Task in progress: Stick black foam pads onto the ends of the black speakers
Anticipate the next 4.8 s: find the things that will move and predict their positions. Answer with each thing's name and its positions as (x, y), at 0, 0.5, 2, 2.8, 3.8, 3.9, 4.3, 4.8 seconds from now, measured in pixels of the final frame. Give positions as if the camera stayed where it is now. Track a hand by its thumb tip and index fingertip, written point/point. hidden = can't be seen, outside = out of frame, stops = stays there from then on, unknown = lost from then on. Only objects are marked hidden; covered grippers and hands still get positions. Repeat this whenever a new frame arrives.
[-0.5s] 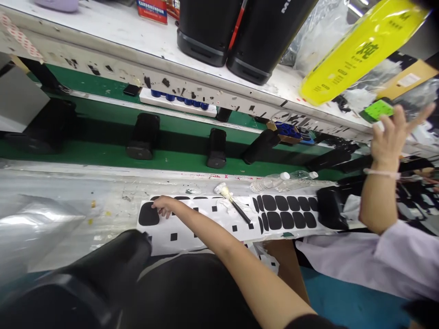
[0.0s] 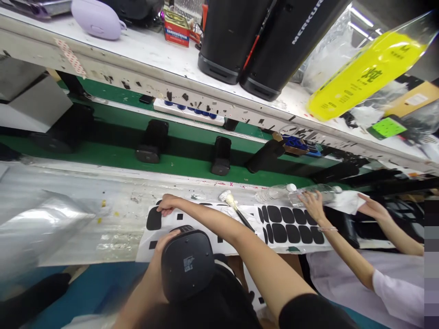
black speaker with handle: (188, 263) (181, 253) (192, 247) stops
black foam pad: (140, 191) (113, 143) (192, 250) stops
left hand: (182, 289)/(174, 235) (184, 274)/(174, 226) (169, 249)/(178, 225) (172, 246)/(180, 225) (177, 239)/(179, 225) (183, 234)/(184, 223) (187, 226)/(188, 220) (189, 226)/(189, 222)

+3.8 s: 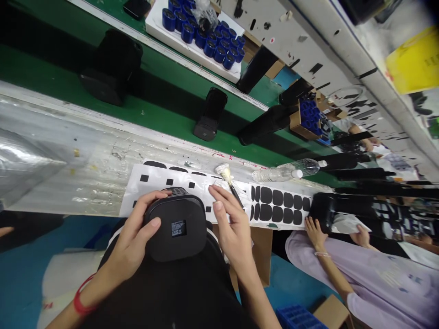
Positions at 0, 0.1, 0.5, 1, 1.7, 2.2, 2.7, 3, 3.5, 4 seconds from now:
black speaker with handle: (176, 224) (176, 224) (177, 224) (177, 226) (175, 228) (175, 224) (195, 209) (197, 205) (204, 198) (196, 189)
left hand: (158, 213)/(163, 196) (165, 210)/(169, 195) (172, 202)/(174, 193) (174, 202)/(176, 195) (166, 261)/(162, 195) (165, 206)/(169, 195) (187, 259)/(203, 214) (175, 213)/(183, 174) (185, 205)/(180, 169) (191, 192)/(177, 154)
right hand: (211, 203)/(204, 188) (197, 203)/(192, 188) (197, 206)/(189, 191) (189, 247)/(192, 192) (201, 222)/(194, 197) (206, 195)/(191, 188) (214, 205)/(194, 186) (219, 267)/(219, 176) (209, 208)/(208, 167) unknown

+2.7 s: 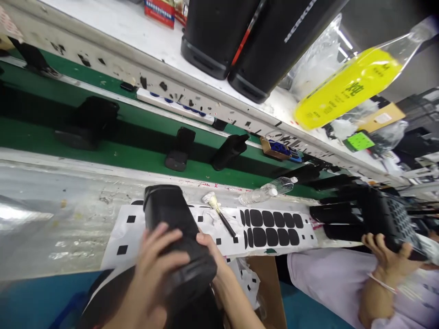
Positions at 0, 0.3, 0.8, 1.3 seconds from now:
black speaker with handle: (177, 239) (177, 235) (184, 228) (176, 221)
left hand: (166, 284)/(182, 242) (156, 243)/(166, 209) (165, 237)/(162, 206) (169, 223)/(161, 193)
right hand: (194, 234)/(178, 220) (192, 285)/(198, 206) (186, 236)/(189, 200) unknown

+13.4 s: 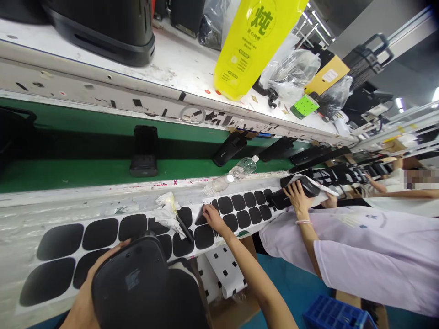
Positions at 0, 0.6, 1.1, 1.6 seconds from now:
black foam pad: (202, 216) (210, 214) (240, 214) (143, 286)
right hand: (200, 214)/(200, 210) (212, 206)/(211, 205) (239, 201)/(238, 206) (150, 262)/(164, 252)

